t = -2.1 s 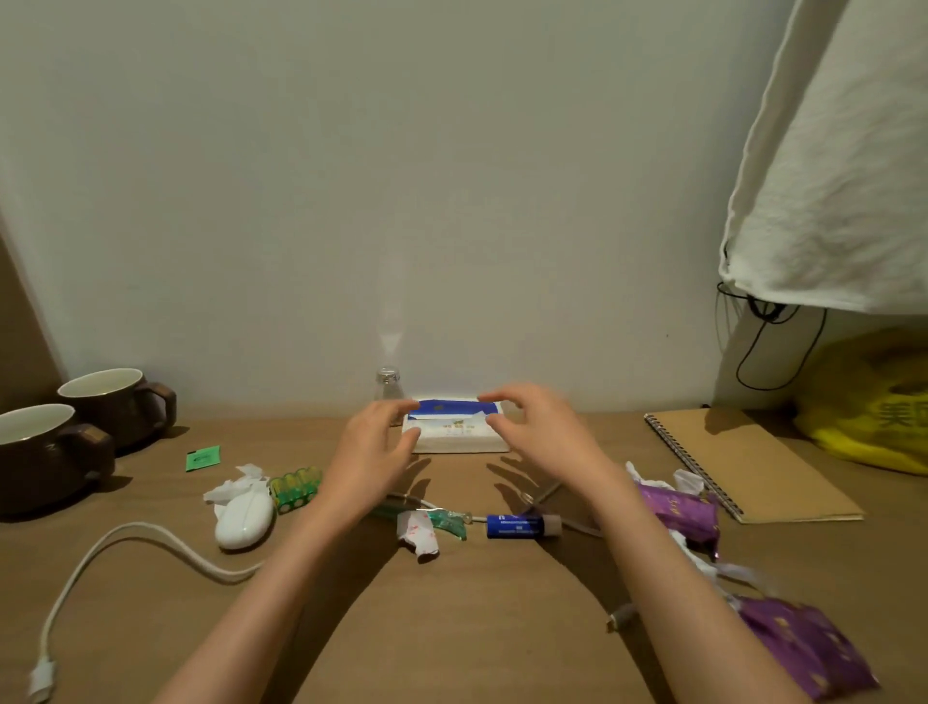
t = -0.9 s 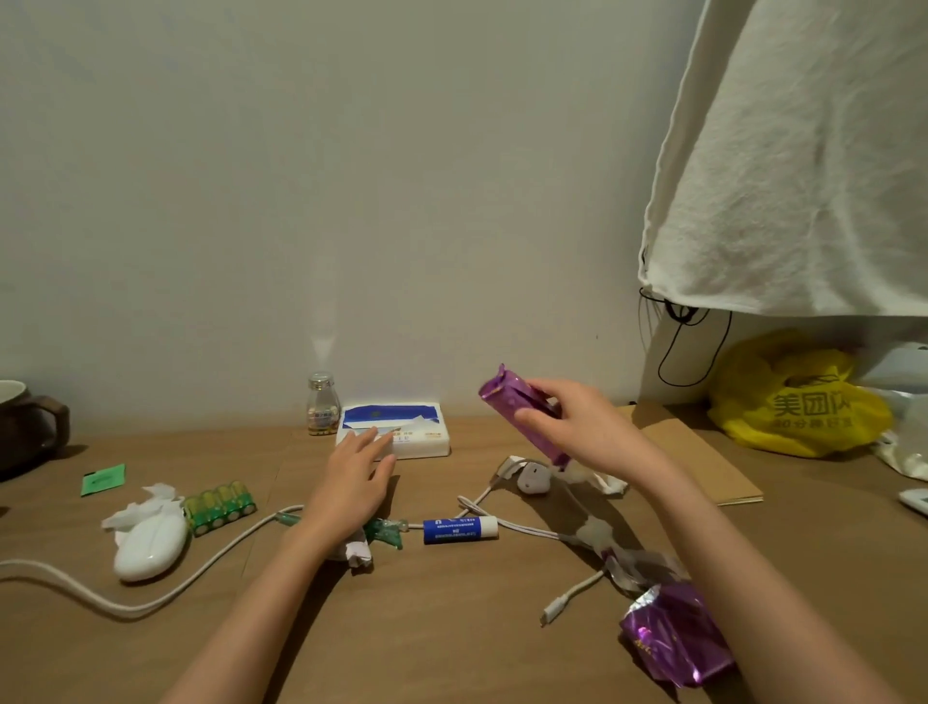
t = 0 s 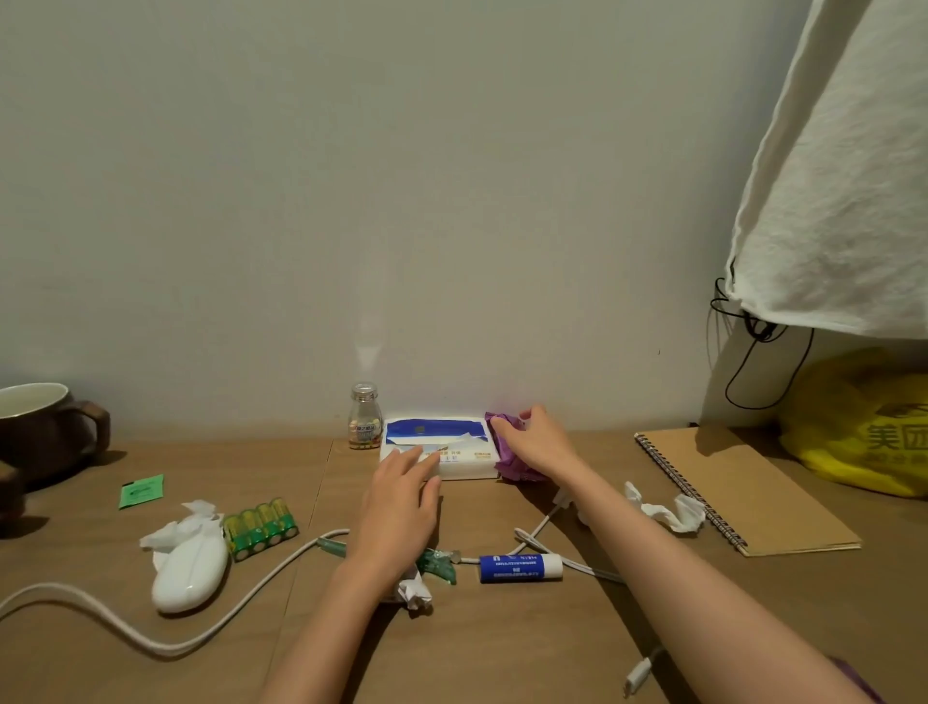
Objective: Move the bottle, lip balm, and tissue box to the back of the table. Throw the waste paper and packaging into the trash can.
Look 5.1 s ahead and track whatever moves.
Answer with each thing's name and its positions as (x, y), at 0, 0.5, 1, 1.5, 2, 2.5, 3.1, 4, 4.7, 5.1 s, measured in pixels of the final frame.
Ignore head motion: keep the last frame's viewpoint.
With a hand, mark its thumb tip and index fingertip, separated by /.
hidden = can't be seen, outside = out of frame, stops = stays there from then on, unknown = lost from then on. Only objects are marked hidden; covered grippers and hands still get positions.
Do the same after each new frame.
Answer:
blue and white lip balm tube: (519, 568) (519, 568) (519, 568) (514, 569) (534, 452) (540, 441) (534, 443) (534, 456) stops
crumpled white tissue: (183, 527) (183, 527) (183, 527) (183, 527) (183, 527) (183, 527) (183, 527) (187, 523) (178, 426) (0, 604)
crumpled printed paper: (413, 589) (413, 589) (413, 589) (413, 589) (413, 589) (413, 589) (413, 589) (405, 589) (397, 570) (257, 684)
left hand: (437, 471)/(436, 438) (438, 472)/(434, 439) (437, 467)/(434, 436) (447, 485)/(448, 447) (394, 561)/(398, 518) (394, 549)/(401, 518) (380, 538)/(392, 508) (159, 523)/(187, 484) (147, 422)/(162, 408) outside
right hand: (493, 416)/(518, 417) (511, 449)/(513, 419) (545, 453)/(533, 437) (519, 575)/(507, 535) (534, 464)/(537, 452) (532, 448)/(547, 457) (533, 428)/(534, 426) (366, 626)/(360, 570) (376, 591)/(373, 558) outside/(225, 673)

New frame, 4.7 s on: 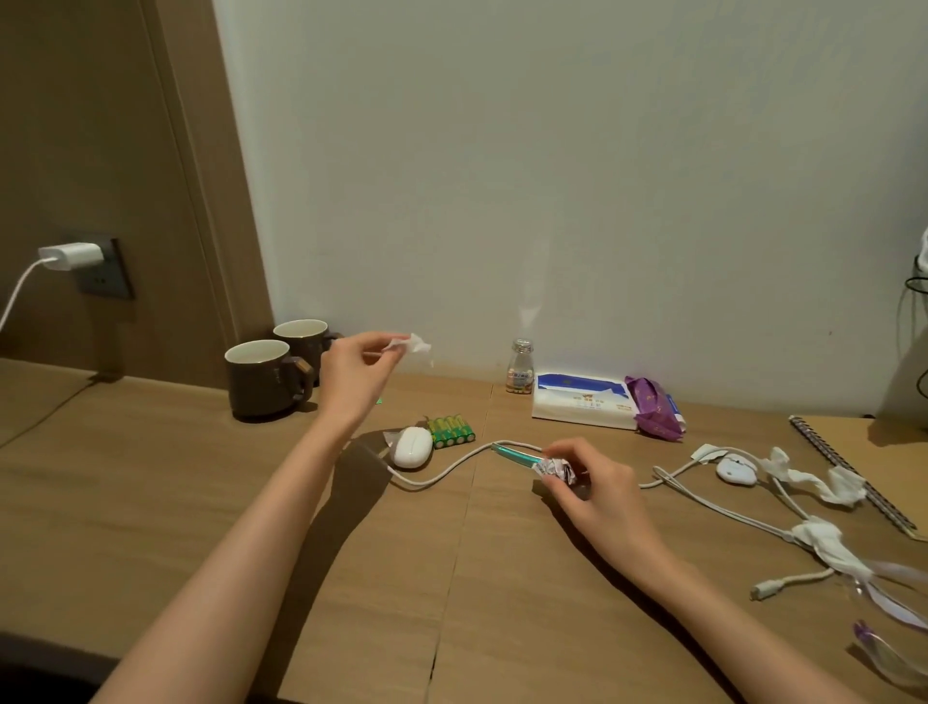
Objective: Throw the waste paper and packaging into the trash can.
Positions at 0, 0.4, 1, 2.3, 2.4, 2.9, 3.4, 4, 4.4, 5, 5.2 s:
crumpled white tissue: (412, 345) (365, 410) outside hidden hidden hidden hidden hidden hidden hidden hidden
crumpled printed paper: (555, 470) (486, 490) outside hidden hidden hidden hidden hidden hidden hidden hidden
small green packaging scrap: (370, 397) (370, 397) (370, 397) (370, 397) (370, 397) (370, 397) (370, 397) (379, 407) (379, 407) (363, 380) (349, 357)
flat white paper scrap: hidden (395, 431) (395, 431) (395, 431) (395, 431) (395, 431) (395, 431) (395, 431) (394, 420) (405, 384) (404, 366)
left hand: (401, 338)/(406, 331) (346, 407)/(357, 390) outside (247, 530)/(271, 487) (299, 474)/(316, 439) (398, 415)/(392, 384) (395, 420)/(375, 389) (373, 396)/(376, 378) (377, 408)/(377, 380) (360, 371)/(363, 351) (346, 350)/(349, 329)
right hand: (541, 478)/(540, 455) (471, 501)/(477, 466) outside (398, 531)/(380, 499) (462, 480)/(449, 456) (506, 462)/(504, 436) (456, 443)/(441, 422) (431, 407)/(424, 398) (395, 419)/(402, 406) (429, 377)/(421, 371) (431, 357)/(422, 350)

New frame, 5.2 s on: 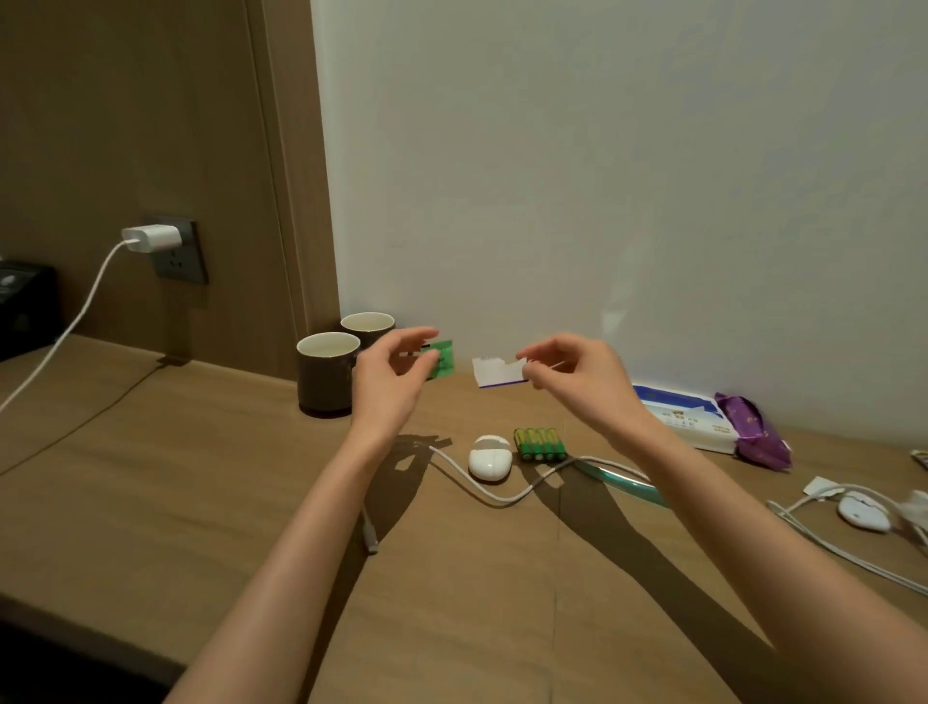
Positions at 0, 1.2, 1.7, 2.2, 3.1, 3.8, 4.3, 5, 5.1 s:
small green packaging scrap: (438, 359) outside outside stops
flat white paper scrap: (499, 372) outside outside stops
folded white tissue wad: outside outside outside outside outside outside outside (618, 544) (507, 577)
left hand: (432, 349)/(435, 327) outside outside outside outside outside outside (644, 621)/(648, 546) (518, 664)/(525, 587)
right hand: (525, 362)/(515, 354) outside outside outside outside outside outside outside/(792, 667) outside

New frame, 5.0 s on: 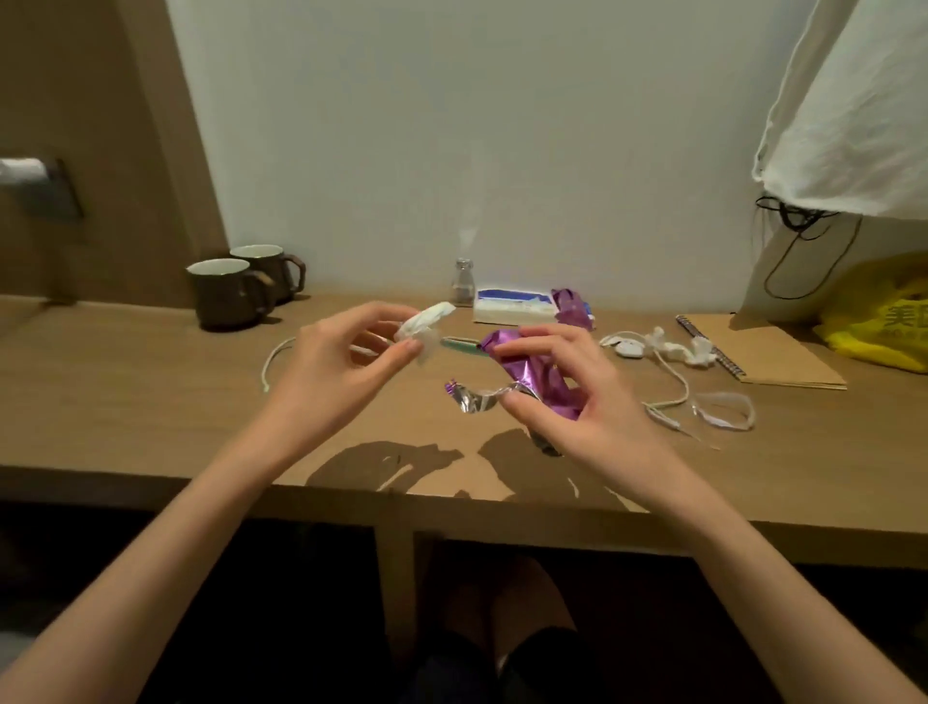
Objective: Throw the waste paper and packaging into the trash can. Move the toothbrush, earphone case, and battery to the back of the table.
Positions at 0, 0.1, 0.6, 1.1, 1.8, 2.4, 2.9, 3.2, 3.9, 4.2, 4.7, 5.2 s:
torn purple foil wrapper: (532, 373) (455, 395) (219, 588) outside outside hidden hidden hidden hidden hidden hidden hidden
folded white tissue wad: (423, 327) (349, 354) (133, 581) outside hidden hidden hidden hidden hidden hidden hidden hidden
green wrapped toothbrush: (464, 345) (464, 345) (464, 345) (464, 345) (464, 345) (464, 345) (464, 345) (503, 349) (524, 319) (530, 324) (527, 320) (523, 317)
left hand: (423, 345)/(429, 311) (351, 375)/(356, 340) (136, 597)/(148, 574) outside (201, 623)/(215, 585) (354, 383)/(368, 354) (471, 327)/(478, 310) (488, 344)/(492, 324) (504, 313)/(508, 306) (510, 323)/(516, 311) (521, 327)/(518, 316) (519, 330)/(517, 316)
right hand: (502, 397)/(495, 352) (433, 422)/(424, 373) (200, 615)/(194, 556) outside/(233, 690) (223, 638)/(196, 603) (470, 374)/(450, 345) (538, 336)/(532, 319) (512, 352)/(512, 338) (546, 317)/(542, 308) (547, 324)/(544, 314) (548, 323)/(543, 322) (597, 310)/(587, 306)

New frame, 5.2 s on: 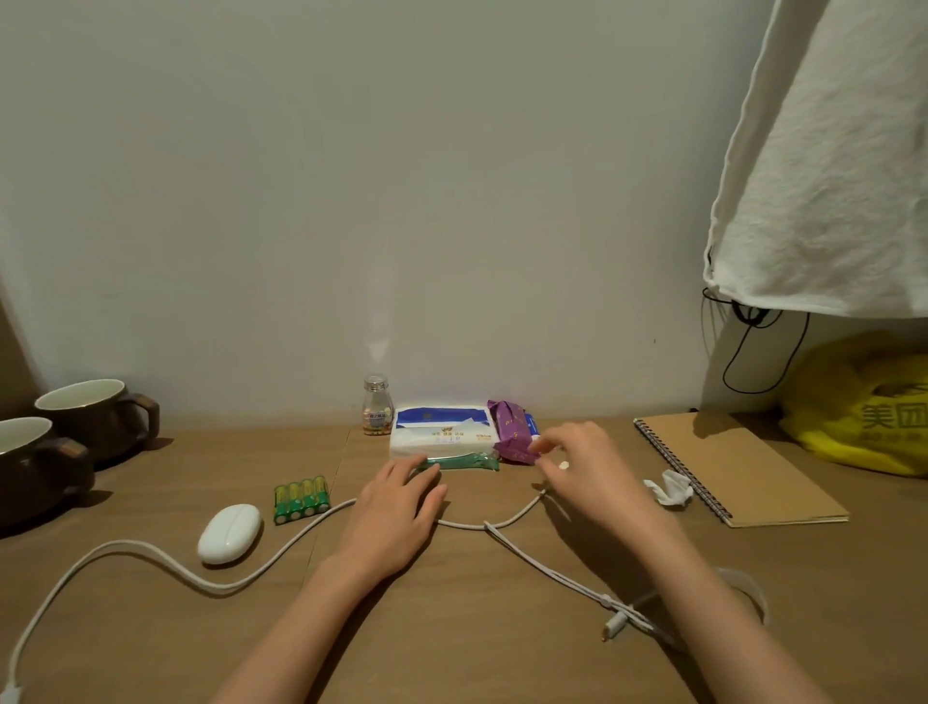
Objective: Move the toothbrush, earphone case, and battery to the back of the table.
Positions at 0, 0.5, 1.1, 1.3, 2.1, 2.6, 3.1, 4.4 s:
white oval earphone case: (229, 534) (229, 534) (229, 534) (229, 534) (226, 520) (223, 515) (219, 511) (356, 447)
green battery pack: (300, 499) (300, 499) (300, 499) (300, 499) (300, 499) (300, 499) (286, 504) (388, 486)
small flat white gadget: (587, 485) (585, 482) (544, 463) (458, 469) (364, 542) (330, 515) (290, 491) (408, 479)
left hand: (441, 482)/(438, 455) (439, 483)/(439, 455) (325, 461)/(324, 428) (288, 498)/(258, 449) (250, 524)/(231, 476) (236, 520)/(220, 477) (224, 517)/(210, 474) (355, 454)/(349, 423)
right hand: (537, 449)/(524, 441) (573, 482)/(568, 459) (535, 461)/(531, 459) (449, 466)/(459, 469) (359, 551)/(354, 519) (325, 532)/(315, 498) (278, 512)/(273, 472) (380, 495)/(378, 472)

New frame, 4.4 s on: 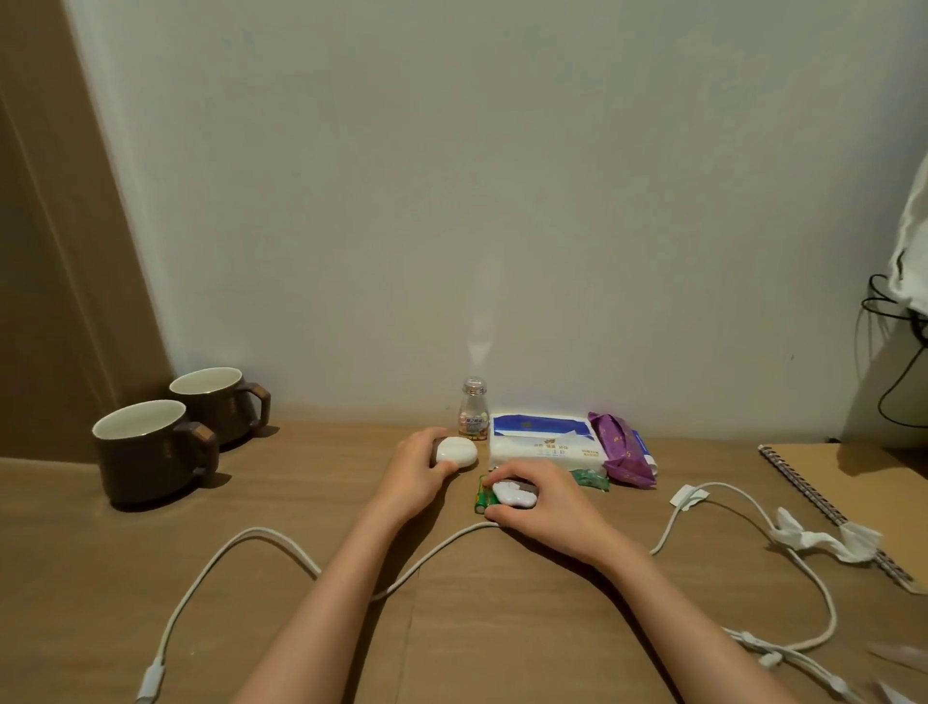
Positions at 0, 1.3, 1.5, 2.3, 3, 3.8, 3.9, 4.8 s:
green battery pack: (492, 498) (492, 496) (484, 495) (479, 499) (650, 443) (665, 448) (665, 446) (657, 446)
small flat white gadget: (515, 494) (509, 485) (501, 484) (489, 484) (667, 435) (680, 442) (680, 440) (652, 434)
left hand: (455, 460)/(447, 427) (461, 451)/(454, 423) (459, 451)/(453, 418) (425, 457)/(430, 438) (528, 451)/(529, 423) (545, 473)/(545, 438) stops
right hand: (485, 508)/(481, 482) (501, 501)/(492, 470) (495, 501)/(485, 469) (481, 513)/(474, 473) (649, 456)/(649, 422) (658, 456)/(670, 434) (655, 454)/(670, 433) (653, 454)/(650, 430)

